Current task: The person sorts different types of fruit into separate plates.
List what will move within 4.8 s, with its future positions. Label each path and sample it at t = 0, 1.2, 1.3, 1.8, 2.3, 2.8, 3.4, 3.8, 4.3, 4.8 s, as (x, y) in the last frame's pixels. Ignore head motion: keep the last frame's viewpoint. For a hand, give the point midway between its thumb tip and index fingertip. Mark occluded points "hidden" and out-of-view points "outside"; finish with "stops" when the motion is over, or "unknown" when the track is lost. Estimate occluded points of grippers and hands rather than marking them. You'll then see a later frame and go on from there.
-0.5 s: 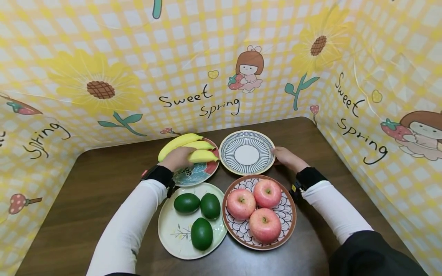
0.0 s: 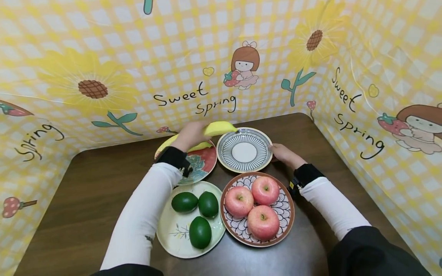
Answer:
yellow banana: (213, 128) (251, 153) (251, 154) (251, 154) stops
left hand: (204, 131) (242, 154) (243, 154) (241, 147) (187, 124) (177, 144) (180, 149) (184, 151) (184, 153) (190, 146)

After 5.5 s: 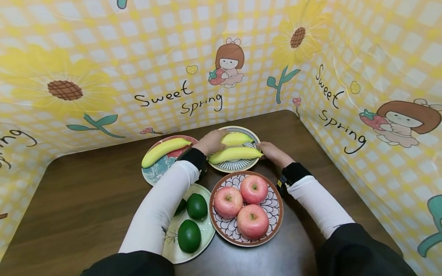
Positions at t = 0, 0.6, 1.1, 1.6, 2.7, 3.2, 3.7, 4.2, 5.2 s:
yellow banana: (164, 149) (164, 149) (164, 149) (164, 149) (168, 149) (168, 148) (172, 144) (208, 125) (228, 133)
left hand: (220, 138) (223, 141) (222, 142) (181, 108) (160, 150) (161, 151) (166, 146) (200, 128) (220, 133)

